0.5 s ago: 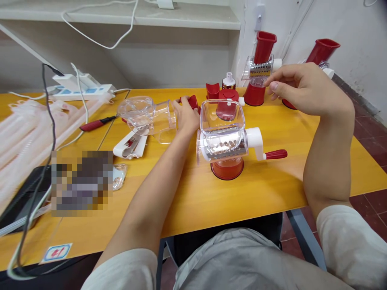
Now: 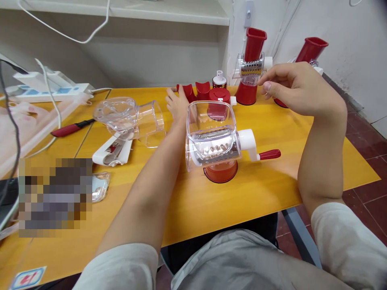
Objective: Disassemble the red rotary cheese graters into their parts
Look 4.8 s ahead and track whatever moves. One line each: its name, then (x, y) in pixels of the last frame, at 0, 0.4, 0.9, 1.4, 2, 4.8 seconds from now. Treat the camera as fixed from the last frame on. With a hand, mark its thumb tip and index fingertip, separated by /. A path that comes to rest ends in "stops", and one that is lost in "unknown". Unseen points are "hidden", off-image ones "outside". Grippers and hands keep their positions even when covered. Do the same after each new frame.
clear grater housing with red base: (215, 146) (215, 146) (216, 145) (212, 140) (209, 137) (209, 136)
metal grating drum: (213, 147) (213, 147) (215, 147) (210, 141) (205, 138) (178, 136)
white crank with red grip: (252, 149) (252, 149) (252, 149) (247, 160) (242, 158) (250, 144)
right hand: (259, 89)/(258, 88) (256, 92)/(252, 93) (249, 152)/(242, 136) (253, 149)/(236, 155) (248, 154)/(235, 166) (237, 151)/(234, 144)

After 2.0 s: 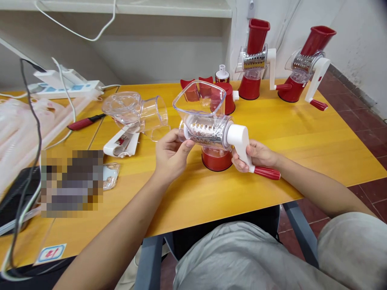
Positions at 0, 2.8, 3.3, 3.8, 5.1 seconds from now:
clear grater housing with red base: (210, 130) (211, 129) (211, 129) (211, 129) (209, 100)
metal grating drum: (206, 130) (181, 129) (188, 114) (197, 96) (197, 96)
white crank with red grip: (243, 151) (251, 138) (248, 136) (249, 136) (247, 132)
left hand: (195, 141)/(190, 143) (196, 138)/(183, 137) unknown
right hand: (247, 146)/(236, 159) (238, 144)/(236, 138) (240, 137)/(236, 137) (240, 134)/(237, 133) (237, 138)/(239, 127)

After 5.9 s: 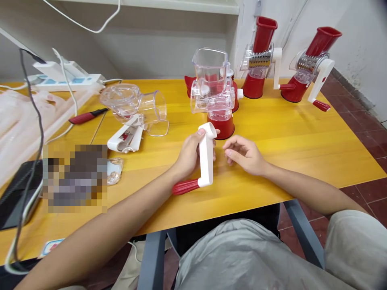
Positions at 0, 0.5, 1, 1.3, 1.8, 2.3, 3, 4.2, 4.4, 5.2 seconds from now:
white crank with red grip: (206, 158) (222, 167) (223, 167) (223, 167) (210, 153) (219, 156) (218, 159) (212, 168) (213, 174) (213, 181)
left hand: (208, 128)/(218, 136) (225, 151)/(225, 148) (230, 149)/(223, 152) (228, 149)/(224, 150) (219, 167)/(218, 141) (223, 169)/(228, 154) (223, 168)/(225, 160) (215, 142)/(217, 146) (221, 144)/(221, 161) (228, 153)/(228, 168)
right hand: (224, 151)/(222, 149) (223, 153)/(225, 152) (226, 151)/(229, 155) (226, 149)/(230, 153) (230, 151)/(228, 156) (230, 158)/(225, 157) (227, 157)/(224, 157) (234, 148)/(233, 147) (229, 162)/(235, 157) (222, 169)/(229, 166)

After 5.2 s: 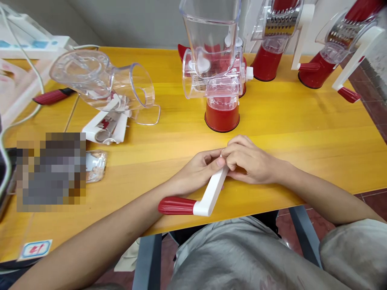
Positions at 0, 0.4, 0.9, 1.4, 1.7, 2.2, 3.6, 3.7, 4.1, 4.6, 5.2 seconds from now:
white crank with red grip: (213, 188) (213, 193) (207, 150) (214, 170) (216, 168) (227, 142) (232, 126) (232, 124) (232, 118) (212, 126) (215, 151)
left hand: (234, 159)/(231, 170) (236, 170)/(238, 168) (203, 149)/(208, 123) (229, 179)/(221, 162) (229, 184)/(220, 158) (235, 163)/(230, 131) (230, 145)/(238, 118) (230, 143)/(238, 118) (234, 137)/(239, 113) (210, 140)/(213, 107) (213, 167)/(225, 141)
right hand: (225, 170)/(232, 169) (225, 173)/(231, 173) (241, 142)/(254, 132) (230, 171)/(236, 167) (230, 172)/(233, 171) (226, 154)/(247, 135) (228, 135)/(247, 122) (227, 133)/(247, 121) (227, 126)/(249, 118) (229, 136)/(242, 125) (226, 153)/(229, 146)

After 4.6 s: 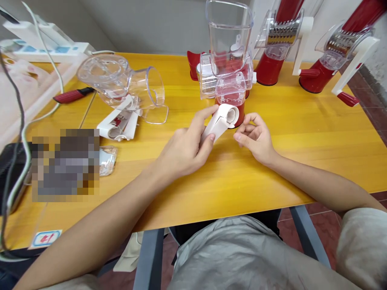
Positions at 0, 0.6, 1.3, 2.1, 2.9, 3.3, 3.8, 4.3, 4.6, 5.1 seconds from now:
white crank with red grip: (218, 125) (219, 149) (224, 149) (218, 134) (229, 142) (230, 146) stops
left hand: (215, 138)/(218, 107) (217, 164)/(229, 140) (222, 152)/(231, 139) (220, 139)/(212, 121) unknown
right hand: (233, 134)/(245, 125) (229, 152)/(232, 145) (236, 146)/(241, 144) (233, 147)/(228, 122) (250, 127)/(229, 132) (242, 139)/(247, 126) (229, 155)/(242, 135) (229, 158)/(241, 135) (230, 159)/(242, 137) (229, 156)/(237, 139)

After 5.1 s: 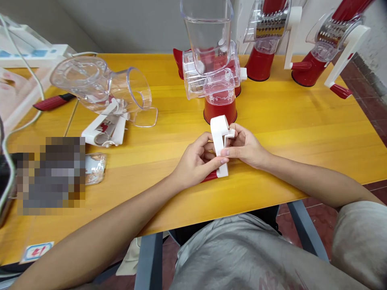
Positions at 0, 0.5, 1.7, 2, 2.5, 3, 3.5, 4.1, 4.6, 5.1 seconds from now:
white crank with red grip: (220, 147) (216, 144) (208, 143) (211, 146) (211, 148) (212, 150) (210, 143) (204, 134) stops
left hand: (232, 163)/(222, 146) (225, 151)/(221, 140) (222, 150)/(221, 133) (221, 149)/(225, 134) (222, 150)/(226, 136) (222, 151)/(227, 139) (223, 150)/(221, 135) (221, 143)/(214, 131) (217, 140)/(213, 133) (214, 144)/(209, 116)
right hand: (220, 156)/(230, 138) (232, 126)/(240, 134) (225, 146)/(230, 139) (226, 146)/(231, 140) (227, 147)/(232, 141) (227, 149)/(236, 143) (225, 148)/(231, 140) (223, 149)/(222, 135) (226, 145)/(214, 138) (223, 147)/(220, 131)

